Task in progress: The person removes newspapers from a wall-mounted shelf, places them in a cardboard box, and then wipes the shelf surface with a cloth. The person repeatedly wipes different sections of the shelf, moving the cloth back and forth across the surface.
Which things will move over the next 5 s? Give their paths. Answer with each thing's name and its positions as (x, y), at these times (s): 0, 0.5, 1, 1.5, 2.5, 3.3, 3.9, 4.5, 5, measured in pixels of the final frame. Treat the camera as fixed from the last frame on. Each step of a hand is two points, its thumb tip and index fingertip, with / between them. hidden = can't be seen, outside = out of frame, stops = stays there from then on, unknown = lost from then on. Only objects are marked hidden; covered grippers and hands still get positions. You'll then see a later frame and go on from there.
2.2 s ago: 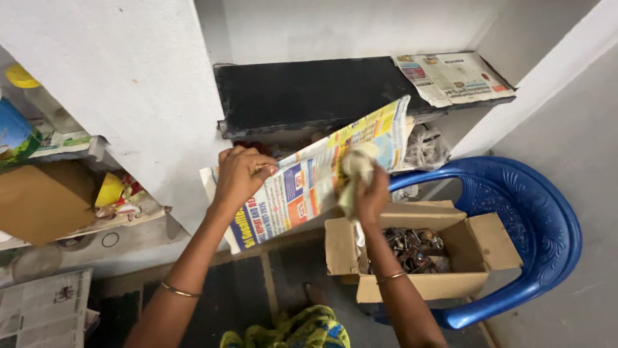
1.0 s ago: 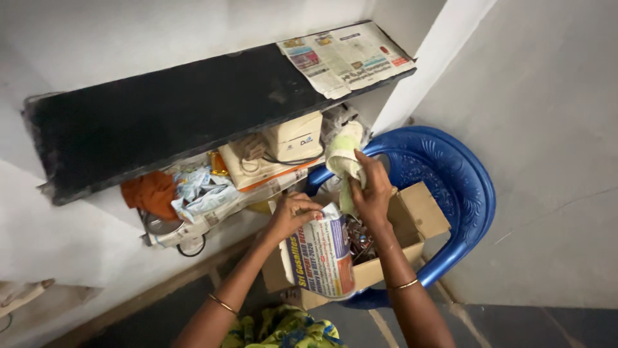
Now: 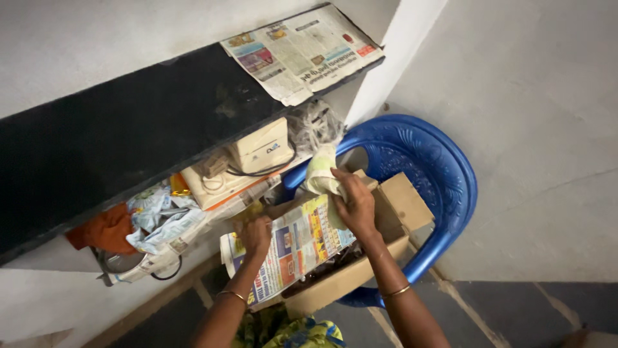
colorful advertisement newspaper sheet: (292, 247) (291, 248) (305, 240) stops
pale green and white cloth: (323, 174) (312, 184) (267, 147) (236, 102) (76, 152) (60, 158) (24, 156) (92, 208) (35, 231)
left hand: (266, 224)/(271, 223) (274, 236)/(262, 217) (260, 224)/(254, 210) (86, 235)/(74, 221) (54, 252)/(45, 236) (47, 247)/(43, 233) (54, 245)/(50, 229) (14, 275)/(22, 266) outside
right hand: (334, 195)/(333, 171) (314, 191)/(322, 172) (269, 155)/(276, 138) (230, 107)/(219, 81) (95, 163)/(62, 134) (46, 163)/(10, 140) (6, 153)/outside (109, 194)/(71, 220) (34, 246)/outside

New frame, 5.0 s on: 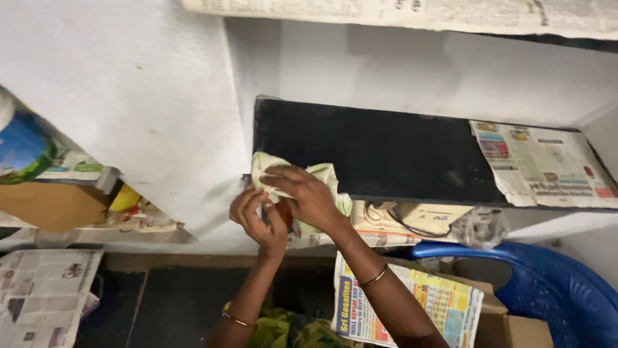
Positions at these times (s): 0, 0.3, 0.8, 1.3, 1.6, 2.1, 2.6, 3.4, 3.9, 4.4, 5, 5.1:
pale green and white cloth: (299, 189) (362, 203) (376, 172) (425, 161) (401, 158) (461, 175) (396, 182) (331, 158) (314, 159) (307, 160) (326, 172) (320, 178)
left hand: (268, 200)/(265, 194) (306, 189)/(304, 177) (356, 176)/(345, 155) (367, 162)/(347, 141) (367, 162)/(348, 144) (375, 167)/(349, 148) (297, 141)/(323, 135) (247, 163)/(283, 160) (244, 181)/(275, 177) (253, 182)/(273, 172) (259, 189)/(278, 179) (258, 192)/(275, 179)
right hand: (290, 197)/(266, 179) (363, 209)/(342, 200) (337, 182)/(334, 159) (410, 147)/(408, 126) (385, 144)/(376, 126) (453, 157)/(452, 137) (384, 171)/(386, 142) (306, 153)/(291, 133) (289, 156)/(275, 148) (282, 158)/(264, 149) (301, 168)/(291, 152) (297, 176)/(289, 161)

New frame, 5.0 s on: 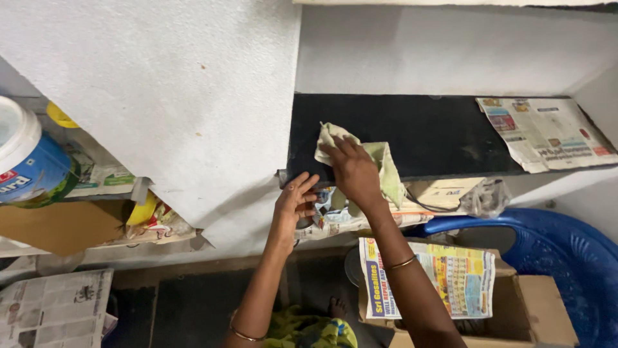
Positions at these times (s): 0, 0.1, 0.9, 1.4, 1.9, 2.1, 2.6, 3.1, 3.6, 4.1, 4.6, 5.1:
off-white newspaper sheet with black headline: (545, 132) (545, 132) (545, 132) (545, 132) (545, 132) (545, 132) (545, 132) (545, 132) (534, 144) (479, 142) (464, 141) (427, 149)
pale green and white cloth: (359, 162) (355, 168) (456, 177) (440, 183) (417, 161) (425, 166) (459, 181) (488, 210) (468, 209) (494, 212) (463, 174) (439, 168)
left hand: (294, 185)/(306, 175) (295, 188)/(304, 175) (342, 173)/(362, 169) (369, 175)/(375, 166) (380, 181)/(371, 166) (381, 181)/(370, 167) (394, 184)/(376, 168) (437, 189)/(429, 177) (430, 186)/(423, 175) (410, 165)/(398, 147) (408, 160)/(404, 139) (373, 153)/(360, 131)
right hand: (334, 161)/(323, 147) (331, 169)/(323, 155) (437, 167)/(432, 153) (423, 180)/(416, 165) (394, 153)/(385, 137) (404, 148)/(397, 135) (444, 174)/(442, 155) (497, 176)/(507, 153) (472, 182)/(479, 157) (495, 189)/(486, 170) (432, 176)/(440, 146) (438, 159)/(434, 139)

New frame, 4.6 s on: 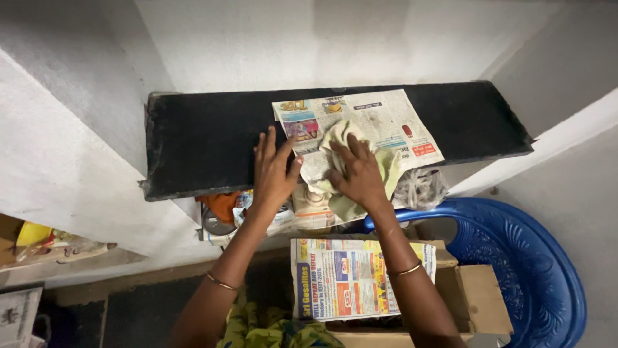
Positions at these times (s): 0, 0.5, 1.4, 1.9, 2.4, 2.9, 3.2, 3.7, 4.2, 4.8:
off-white newspaper sheet with black headline: (357, 133) (324, 144) (322, 141) (310, 142) (300, 143) (297, 141) (282, 143) (279, 141) (251, 161) (249, 168)
pale green and white cloth: (359, 169) (326, 166) (399, 143) (408, 147) (336, 130) (416, 127) (423, 137) (447, 151) (389, 128) (449, 114)
left hand: (301, 159)/(295, 135) (268, 153)/(253, 129) (275, 146)/(257, 122) (314, 154)/(287, 126) (313, 164)/(281, 132) (308, 164)/(277, 131) (301, 164)/(273, 132) (389, 184)/(375, 142) (357, 179)/(335, 146) (384, 181)/(377, 137)
right hand: (329, 173)/(333, 141) (326, 156)/(317, 135) (391, 133)/(387, 118) (385, 135)/(378, 129) (324, 123)/(311, 110) (395, 114)/(388, 102) (421, 127)/(410, 108) (435, 143)/(431, 125) (379, 124)/(370, 116) (419, 100)/(414, 84)

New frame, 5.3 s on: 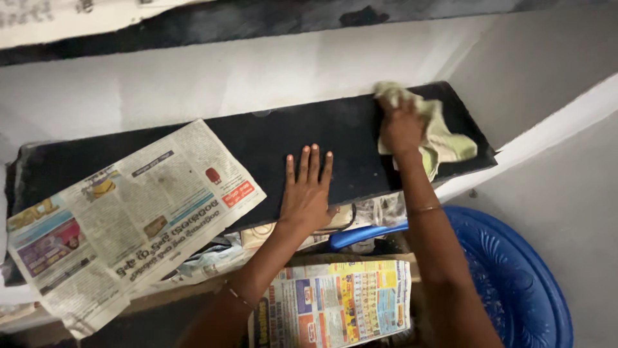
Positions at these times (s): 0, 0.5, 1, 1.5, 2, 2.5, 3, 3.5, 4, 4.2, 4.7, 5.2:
pale green and white cloth: (425, 130) (460, 127) (462, 177) (408, 195) (407, 165) (425, 155) (416, 136) (354, 200) (393, 168) (374, 167) (342, 225) (333, 187)
left hand: (335, 209)/(326, 153) (334, 210)/(328, 152) (333, 209)/(326, 154) (331, 212)/(325, 155) (341, 210)/(326, 152) (358, 217)/(323, 143) (350, 219)/(332, 151) (357, 220)/(333, 150) (323, 226)/(305, 181) (323, 226)/(305, 180) (316, 237)/(301, 199) (286, 240)/(274, 212)
right hand: (386, 119)/(377, 98) (432, 106)/(436, 90) (467, 165)/(468, 147) (416, 174)/(404, 161) (402, 165)/(400, 148) (423, 153)/(425, 137) (406, 127)/(416, 107) (341, 190)/(336, 174) (391, 158)/(388, 140) (366, 166)/(356, 148) (339, 209)/(328, 199) (332, 181)/(321, 166)

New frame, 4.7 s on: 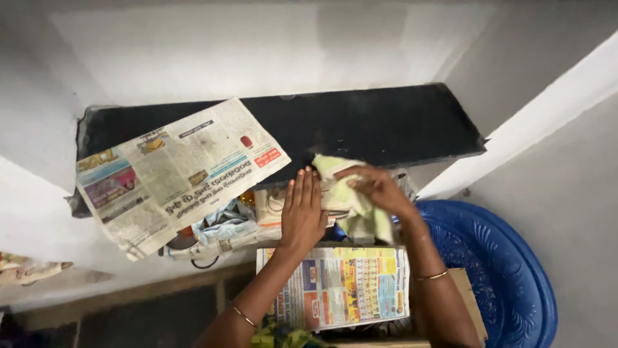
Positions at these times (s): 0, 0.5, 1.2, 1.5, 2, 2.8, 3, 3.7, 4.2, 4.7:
off-white newspaper sheet with black headline: (182, 174) (182, 174) (180, 169) (181, 177) (243, 265) (356, 298) (354, 292) (308, 326) stops
pale green and white cloth: (351, 193) (342, 162) (316, 222) (295, 246) (341, 280) (464, 315) (460, 304) (331, 260) (268, 160) (304, 130)
left hand: (326, 209)/(314, 173) (301, 207)/(291, 182) (163, 150)/(125, 123) (159, 152)/(151, 145) (230, 227)/(232, 214) (333, 281)/(333, 277) (336, 280)/(336, 273) (261, 244)/(261, 233) (146, 216)/(131, 188) (154, 210)/(137, 183)
right hand: (348, 180)/(338, 170) (341, 157)/(332, 143) (310, 211)/(302, 203) (287, 233)/(280, 223) (362, 269)/(364, 254) (484, 302)/(490, 289) (480, 293)/(484, 279) (342, 238)/(340, 224) (248, 164)/(262, 139) (290, 127)/(298, 110)

